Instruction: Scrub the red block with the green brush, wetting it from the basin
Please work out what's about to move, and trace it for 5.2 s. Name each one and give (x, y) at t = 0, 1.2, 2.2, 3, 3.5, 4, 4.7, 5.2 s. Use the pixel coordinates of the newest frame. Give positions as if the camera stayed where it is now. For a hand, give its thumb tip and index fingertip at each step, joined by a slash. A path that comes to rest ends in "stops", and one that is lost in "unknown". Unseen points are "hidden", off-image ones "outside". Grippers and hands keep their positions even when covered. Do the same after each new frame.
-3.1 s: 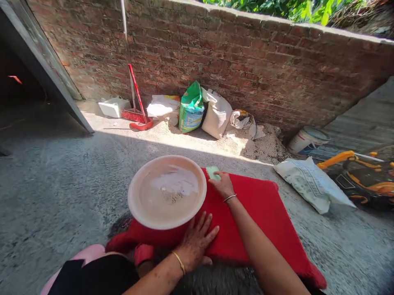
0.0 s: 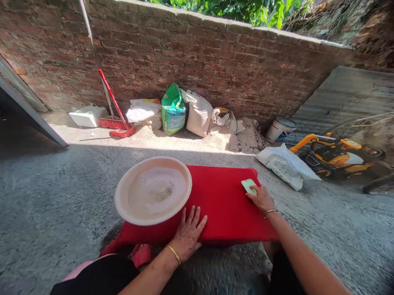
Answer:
light green scrub brush: (249, 187) hidden (217, 211) (211, 210) (224, 218) (204, 235) (287, 240) (227, 213)
left hand: (200, 243)/(206, 216) (184, 243)/(195, 221) (176, 246)/(181, 225) (167, 235)/(173, 228) (168, 228)/(172, 226) (170, 226)/(172, 224) (181, 225)/(181, 225) (194, 225)/(197, 221)

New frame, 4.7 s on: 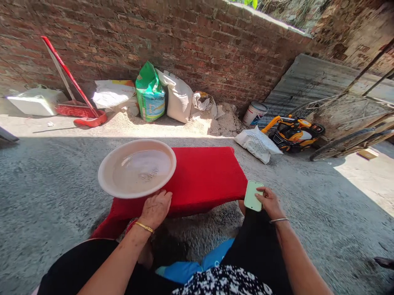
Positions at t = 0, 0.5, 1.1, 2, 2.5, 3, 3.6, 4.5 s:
light green scrub brush: (254, 195) (209, 184) (210, 180) (221, 169) (245, 165) (249, 171) (248, 171) (245, 171)
left hand: (169, 197)/(169, 199) (181, 196)/(183, 193) (190, 187)/(189, 172) (194, 206)/(195, 188) (191, 205)/(193, 188) stops
right hand: (256, 194)/(257, 191) (212, 181)/(210, 176) (207, 187)/(207, 181) (221, 175)/(220, 170) (247, 164)/(244, 163) (250, 168)/(248, 169) unknown

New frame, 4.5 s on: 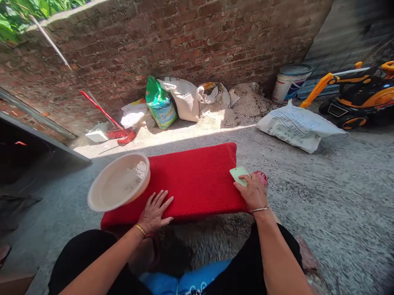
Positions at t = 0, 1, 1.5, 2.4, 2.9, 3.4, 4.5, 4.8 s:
light green scrub brush: (240, 176) (244, 165) (257, 169) (171, 160) (173, 152) hidden (237, 157) (213, 178)
left hand: (170, 216)/(172, 198) (168, 217)/(172, 199) (171, 221)/(174, 199) (175, 224)/(178, 200) (176, 222)/(179, 201) (175, 219)/(178, 200) (173, 219)/(178, 201) (170, 221)/(175, 202)
right hand: (238, 183)/(239, 178) (243, 161)/(243, 161) (254, 166)/(258, 165) (167, 166)/(173, 161) (173, 156)/(176, 153) unknown

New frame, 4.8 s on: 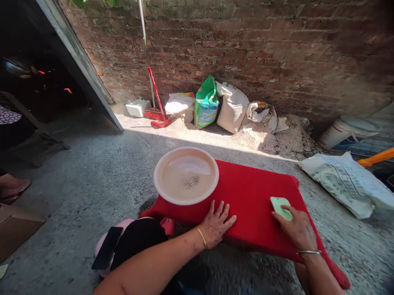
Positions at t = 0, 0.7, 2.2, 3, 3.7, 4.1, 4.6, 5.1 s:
light green scrub brush: (281, 208) (252, 194) (227, 211) (220, 212) (222, 206) (303, 232) (251, 213) (303, 228)
left hand: (226, 236)/(236, 217) (211, 234)/(221, 223) (192, 222)/(191, 222) (197, 218)/(195, 216) (197, 213)/(195, 213) (198, 213)/(197, 213) (208, 213)/(206, 214) (219, 219)/(217, 208)
right hand: (278, 211)/(284, 206) (246, 199)/(251, 195) (229, 208)/(234, 207) (222, 212)/(225, 206) (216, 215)/(220, 200) (288, 234)/(294, 224) (252, 225)/(248, 213) (293, 234)/(299, 227)

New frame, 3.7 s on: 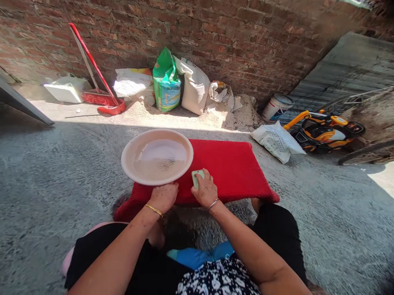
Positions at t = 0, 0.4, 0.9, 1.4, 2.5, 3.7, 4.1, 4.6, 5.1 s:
light green scrub brush: (198, 179) (254, 179) (221, 177) (254, 176) (236, 172) (282, 197) (217, 211) (247, 202) (230, 211)
left hand: (177, 190)/(175, 191) (178, 190)/(177, 191) (186, 187)/(185, 189) (197, 189)/(194, 181) (192, 197)/(195, 178) (195, 197)/(196, 179) (188, 199)/(194, 181) (188, 198)/(194, 181) (179, 200)/(181, 198)
right hand: (194, 187)/(195, 174) (246, 183)/(249, 175) (223, 186)/(219, 178) (249, 182)/(252, 176) (235, 179)/(236, 173) (274, 202)/(278, 197) (227, 217)/(218, 209) (255, 204)/(248, 206) (242, 219)/(235, 217)

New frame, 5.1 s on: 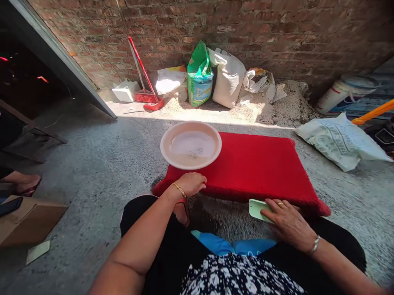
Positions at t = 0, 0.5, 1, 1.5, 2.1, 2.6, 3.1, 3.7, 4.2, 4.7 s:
light green scrub brush: (260, 210) (222, 198) (225, 181) (230, 173) (229, 166) (219, 166) (233, 167) (251, 167) (317, 175) (234, 155)
left hand: (207, 186)/(209, 185) (196, 185)/(194, 184) (191, 182)/(185, 180) (189, 184)/(185, 180) (190, 184)/(188, 180) (191, 182)/(188, 179) (225, 177)/(225, 162) (230, 184)/(232, 176) (231, 192)/(238, 178) (231, 192)/(236, 178)
right hand: (273, 221)/(265, 216) (232, 203)/(225, 201) (224, 191)/(224, 182) (225, 175)/(231, 172) (222, 164)/(230, 166) (220, 163)/(221, 163) unknown

